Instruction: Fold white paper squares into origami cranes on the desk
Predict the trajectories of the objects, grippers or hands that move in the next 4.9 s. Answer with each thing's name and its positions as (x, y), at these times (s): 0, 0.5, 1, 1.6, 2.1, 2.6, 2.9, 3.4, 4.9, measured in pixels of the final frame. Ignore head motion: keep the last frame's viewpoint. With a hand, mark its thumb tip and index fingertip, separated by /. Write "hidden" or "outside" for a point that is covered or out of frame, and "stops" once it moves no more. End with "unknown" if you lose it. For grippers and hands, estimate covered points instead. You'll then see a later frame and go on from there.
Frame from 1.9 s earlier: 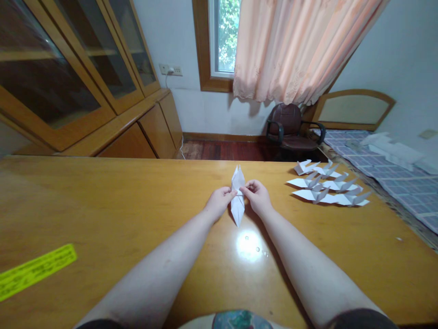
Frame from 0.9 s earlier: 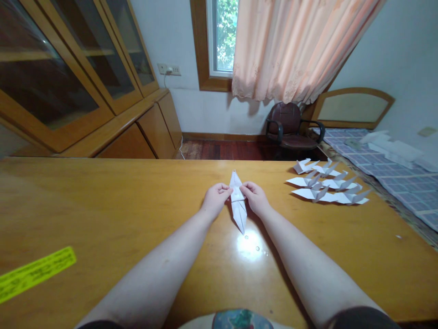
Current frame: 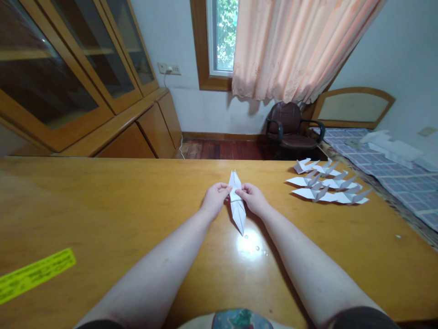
partly folded white paper crane: (237, 201) (241, 196) (241, 197) (241, 196) (237, 197) (234, 194) (235, 195) (235, 197) (238, 183)
left hand: (233, 187)/(231, 190) (240, 197)/(235, 185) (238, 194)/(236, 193) (238, 195)/(237, 194) (237, 191)/(232, 193) (232, 189)/(227, 188) (231, 189)/(229, 187) (230, 188)/(229, 185) (234, 190)/(235, 189)
right hand: (236, 191)/(240, 194) (242, 185)/(243, 191) (242, 184)/(243, 190) (242, 184)/(244, 190) (241, 185)/(244, 192) (236, 190)/(240, 196) (236, 191)/(240, 198) (235, 193)/(239, 199) (240, 190)/(240, 191)

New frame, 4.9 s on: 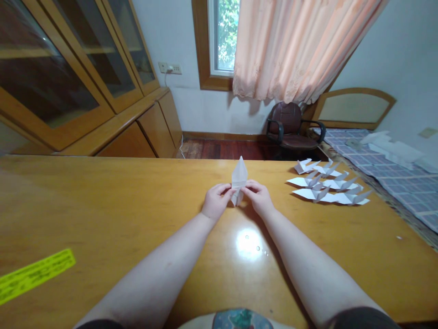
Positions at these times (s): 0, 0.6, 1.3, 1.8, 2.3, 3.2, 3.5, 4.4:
partly folded white paper crane: (239, 183) (238, 188) (235, 198) (234, 199) (235, 195) (234, 185) (235, 187) (236, 194)
left hand: (235, 190)/(235, 188) (236, 190)/(233, 187) (234, 189)/(233, 186) (235, 190)/(234, 188) (238, 193)/(231, 187) (231, 184)/(228, 179) (230, 184)/(230, 180) (232, 184)/(231, 183)
right hand: (241, 190)/(240, 191) (241, 187)/(244, 189) (241, 190)/(238, 189) (240, 190)/(237, 189) (237, 191)/(240, 190) (239, 188)/(240, 193) (238, 191)/(241, 199) (235, 196)/(239, 203)

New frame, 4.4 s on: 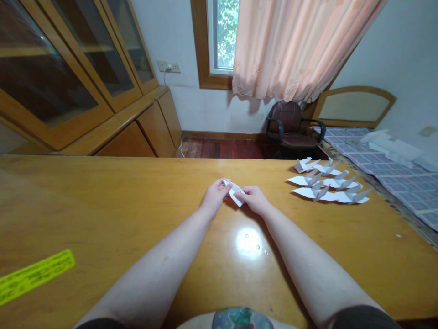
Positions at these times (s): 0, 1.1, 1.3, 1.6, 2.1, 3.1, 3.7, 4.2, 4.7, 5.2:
partly folded white paper crane: (235, 193) (234, 186) (233, 186) (232, 184) (233, 183) (234, 183) stops
left hand: (231, 184)/(231, 183) (237, 190)/(235, 192) (235, 188)/(233, 194) (233, 185)/(233, 189) (239, 192)/(235, 183) (235, 190)/(234, 189) (235, 188)/(230, 181) (235, 189)/(228, 185) (234, 188)/(229, 180) (234, 190)/(231, 175)
right hand: (235, 195)/(239, 202) (237, 188)/(238, 197) (237, 189)/(237, 198) (237, 188)/(237, 186) (240, 187)/(240, 187) (239, 189)/(237, 187) (238, 189)/(241, 189) (237, 188)/(239, 193) stops

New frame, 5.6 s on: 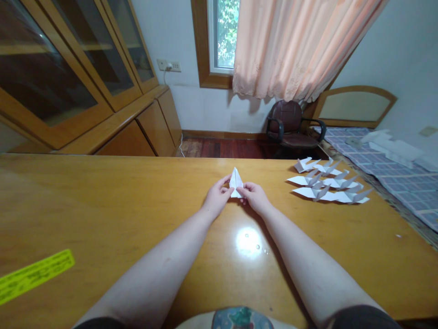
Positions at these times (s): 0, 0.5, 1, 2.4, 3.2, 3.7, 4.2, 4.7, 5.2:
partly folded white paper crane: (236, 185) (236, 185) (236, 181) (236, 188) (236, 186) (236, 187) (240, 193) (243, 192) (237, 186)
left hand: (234, 189)/(232, 175) (233, 190)/(233, 178) (233, 191)/(237, 187) (233, 189)/(229, 186) (235, 189)/(233, 183) (235, 190)/(233, 185) (239, 195)/(239, 189) (242, 200)/(242, 188) (237, 191)/(235, 180)
right hand: (237, 188)/(239, 193) (236, 188)/(238, 193) (238, 190)/(237, 190) (237, 189)/(238, 191) (237, 191)/(239, 174) (238, 191)/(240, 172) (248, 181)/(246, 186) (244, 183)/(246, 178) (236, 192)/(235, 186)

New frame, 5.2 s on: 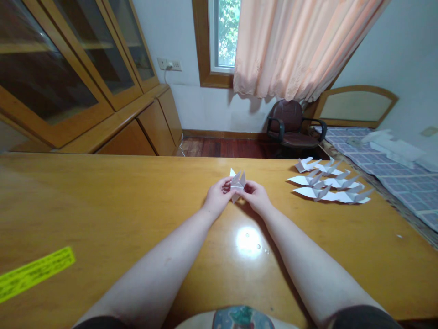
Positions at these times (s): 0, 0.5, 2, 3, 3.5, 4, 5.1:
partly folded white paper crane: (237, 186) (239, 186) (239, 193) (244, 202) stops
left hand: (237, 191)/(236, 180) (232, 188)/(236, 186) (236, 188)/(233, 188) (235, 188)/(231, 185) (234, 189)/(234, 186) stops
right hand: (236, 192)/(236, 186) (239, 189)/(237, 185) (237, 192)/(237, 194) (237, 197)/(237, 199) (236, 194)/(239, 199) (236, 193)/(239, 198) (237, 191)/(238, 195)

